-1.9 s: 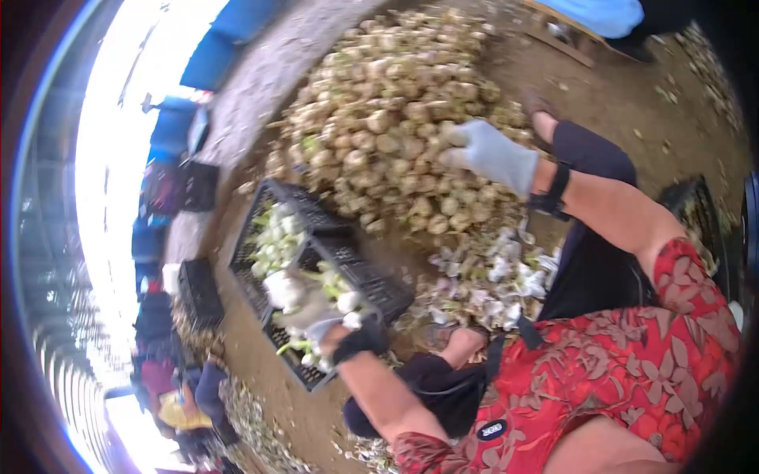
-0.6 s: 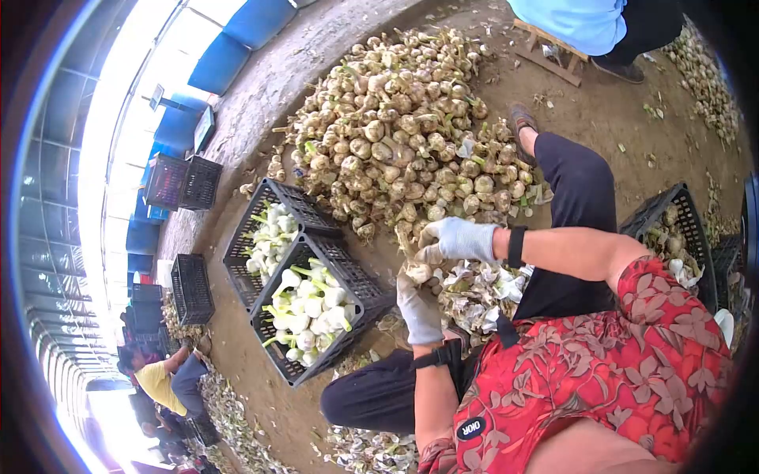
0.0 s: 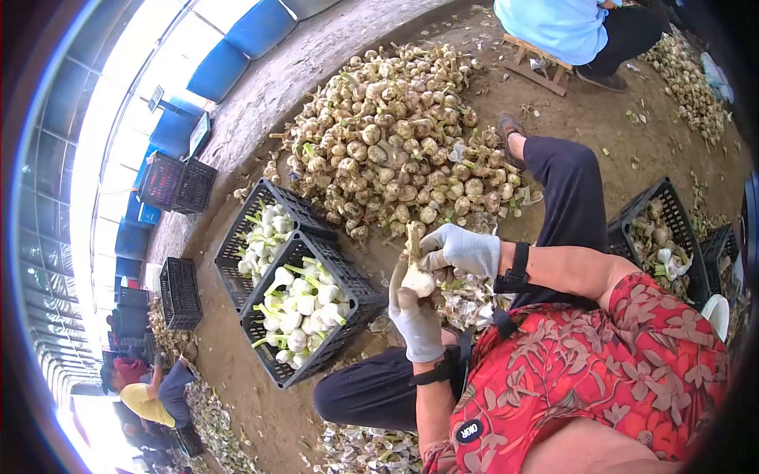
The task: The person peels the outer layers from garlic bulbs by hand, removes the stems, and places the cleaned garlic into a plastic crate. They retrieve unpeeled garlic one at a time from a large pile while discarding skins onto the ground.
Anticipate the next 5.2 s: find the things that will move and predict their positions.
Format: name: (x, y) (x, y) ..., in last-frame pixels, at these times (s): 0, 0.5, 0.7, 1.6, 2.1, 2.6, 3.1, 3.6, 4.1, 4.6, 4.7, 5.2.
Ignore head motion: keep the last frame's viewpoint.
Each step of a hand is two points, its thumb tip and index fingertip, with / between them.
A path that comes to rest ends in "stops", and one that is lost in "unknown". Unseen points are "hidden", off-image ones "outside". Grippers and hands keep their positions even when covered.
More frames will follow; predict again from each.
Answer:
garlic bulb with long green stem: (417, 280) (417, 281) (429, 273) (414, 299) (421, 281) (423, 278) (429, 283) (425, 278) (424, 269) (427, 269) stops
left hand: (395, 289)/(407, 265) (417, 276)/(402, 267) (417, 275)/(418, 261) (389, 302)/(399, 277) (401, 281)/(403, 268) (420, 272)/(409, 262) (413, 283)/(415, 273) (420, 277)/(416, 262) (404, 269)/(414, 259) (408, 270)/(417, 263) stops
right hand: (422, 264)/(417, 265) (429, 262)/(430, 254) (439, 241)/(443, 237) (409, 279)/(409, 277) (428, 262)/(417, 261) (434, 269)/(432, 263) (427, 242)/(424, 234) (437, 277)/(436, 265) (436, 254)/(435, 253) (442, 253)/(442, 246) (444, 243)/(445, 235) (450, 265)/(448, 257)

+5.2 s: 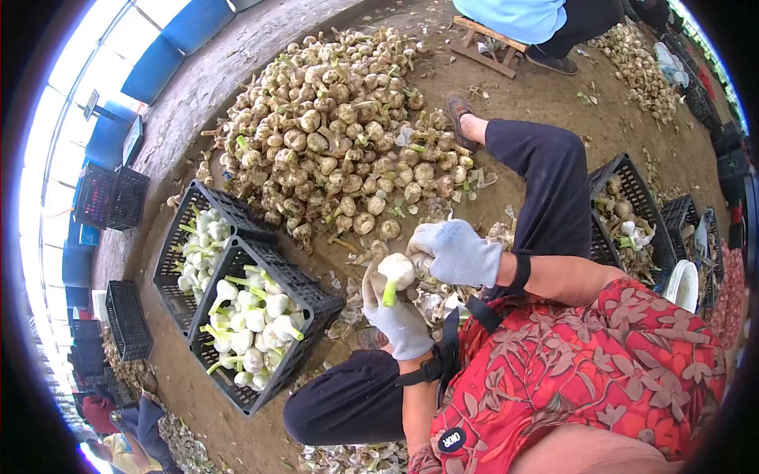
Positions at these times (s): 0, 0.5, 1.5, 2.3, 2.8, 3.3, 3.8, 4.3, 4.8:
garlic bulb with long green stem: (396, 270) (399, 264) (377, 284) (365, 285) (361, 286) (375, 289) (388, 297) (395, 283) (406, 303)
garlic bulb with pale stem: (378, 249) (378, 249) (378, 249) (378, 249) (378, 249) (378, 249) (372, 252) (385, 256) (410, 267)
left hand: (374, 274)/(379, 259) (385, 275)/(385, 253) (366, 294)/(350, 273) (366, 292)/(334, 275) (356, 294)/(329, 278) (365, 291)/(348, 278) (365, 294)/(359, 280) (397, 262)/(366, 255) (423, 278)/(395, 260)
right hand: (419, 260)/(416, 250) (412, 228)/(408, 233) (389, 292)/(395, 264) (365, 286)/(372, 269) (390, 264)/(391, 252) (382, 278)/(383, 276) (374, 258)/(372, 253) (378, 248)/(373, 244) (423, 257)/(403, 253)

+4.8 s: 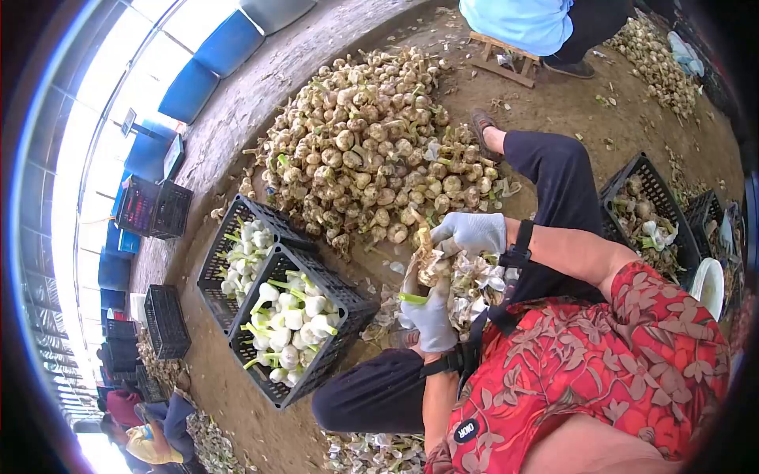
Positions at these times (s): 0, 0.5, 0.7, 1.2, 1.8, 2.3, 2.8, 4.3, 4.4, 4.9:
garlic bulb with long green stem: (427, 297) (424, 292) (433, 298) (431, 296) (450, 309) (436, 295) (423, 303) (416, 302) (416, 302) (410, 306)
garlic bulb with pale stem: (432, 265) (419, 268) (422, 273) (409, 277) (442, 285) (423, 254) (404, 280) (391, 278) (389, 277) (384, 286)
left hand: (441, 274)/(418, 260) (435, 272)/(396, 258) (417, 276)/(405, 261) (403, 279)/(415, 268) (431, 289)/(437, 268) (408, 282)/(406, 262) (383, 293)/(399, 274) (377, 291)/(390, 273) (377, 293)/(390, 277) (369, 301)/(384, 284)
right hand: (443, 256)/(426, 254) (435, 258)/(423, 252) (433, 253)/(426, 249) (437, 280)/(427, 280) (454, 222)/(442, 215) (439, 266)/(431, 255) (478, 259)/(469, 253) (402, 276)/(395, 269) (405, 280)/(395, 270) (452, 253)/(450, 249)

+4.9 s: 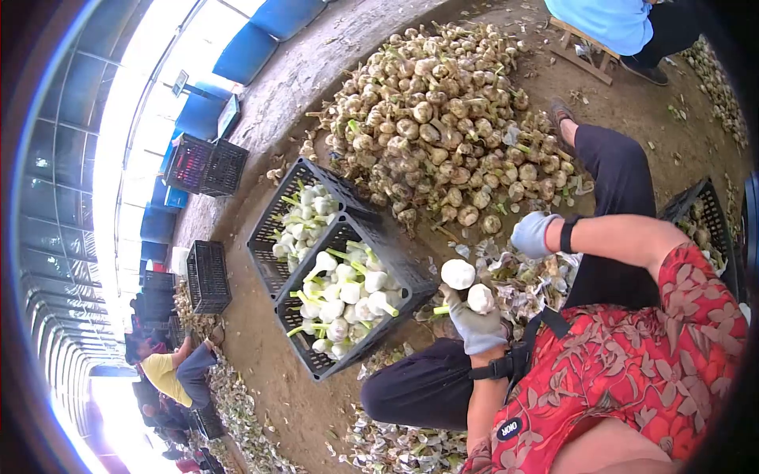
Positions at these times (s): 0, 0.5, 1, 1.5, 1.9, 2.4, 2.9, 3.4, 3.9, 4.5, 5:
small garlic bulb with short stem: (491, 224) (491, 224) (485, 240) (478, 259) (490, 263) (495, 264) (477, 262) (470, 268) (474, 275) (474, 282) (478, 281)
left hand: (439, 288)/(457, 271) (372, 219)/(380, 217) (519, 229)/(509, 213) (505, 246)/(487, 236) (519, 267)/(493, 247) (506, 268)/(499, 245) (474, 267)/(479, 250) (489, 272)/(470, 253) (468, 271)/(480, 268) (460, 282)/(488, 279) (463, 278)/(485, 272)
right hand: (525, 248)/(524, 242) (493, 121)/(488, 119) (500, 89)/(499, 91) (486, 243)/(491, 232) (505, 248)/(504, 252) (523, 250)/(507, 239) (503, 259)/(493, 255) (501, 265)/(498, 265) (513, 283)/(504, 274) (542, 211)/(537, 203) (510, 280)/(499, 269)

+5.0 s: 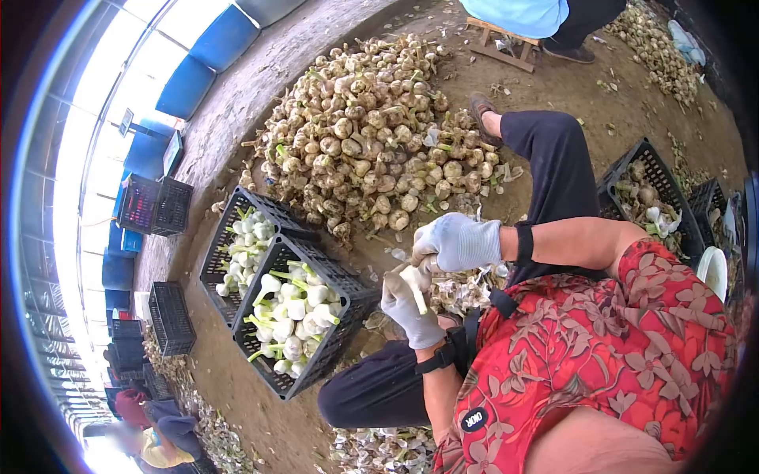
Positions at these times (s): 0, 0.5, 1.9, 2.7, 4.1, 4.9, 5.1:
small garlic bulb with short stem: (413, 280) (408, 258) (400, 269) (400, 258) (413, 269) hidden hidden
large purple-tinged garlic bulb: hidden hidden hidden hidden (444, 224) (403, 258) (386, 260)
left hand: (383, 274)/(407, 267) (383, 272)/(396, 254) (389, 268)/(392, 253) (381, 254)/(389, 241) (394, 258)/(393, 253) (425, 258)/(378, 251) (410, 262)/(370, 256)
right hand: (429, 270)/(418, 261) (423, 252)/(419, 246) (480, 220)/(479, 217) (461, 207)/(462, 205) (435, 213)/(441, 208) (396, 239)/(395, 243) (399, 243)/(391, 246)

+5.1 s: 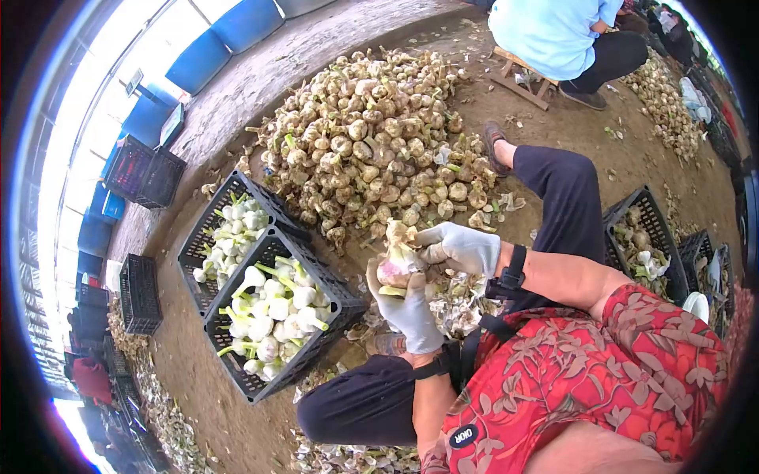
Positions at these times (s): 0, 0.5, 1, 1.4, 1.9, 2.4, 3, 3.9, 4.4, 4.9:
small garlic bulb with short stem: hidden hidden (424, 297) (423, 305) (444, 332) (425, 301) (450, 294) (404, 311) (308, 314) hidden
large purple-tinged garlic bulb: (397, 268) (404, 269) (405, 252) (405, 275) (444, 303) (445, 247) (443, 263) (374, 297) hidden hidden
left hand: (424, 272)/(378, 262) (423, 276)/(381, 263) (386, 282)/(401, 262) (393, 281)/(405, 263) (403, 298)/(433, 285) (404, 280)/(412, 260) (413, 271)/(437, 256) (371, 296)/(381, 289) (281, 304)/(287, 293) (380, 250)/(381, 247)
right hand: (417, 251)/(405, 253) (409, 251)/(407, 254) (418, 251)/(414, 250) (436, 269)/(426, 271) (460, 222)/(453, 214) (448, 263)/(441, 259) (465, 233)/(461, 234) (463, 255)/(446, 240) (396, 152)/(385, 146) (402, 102)/(393, 103)

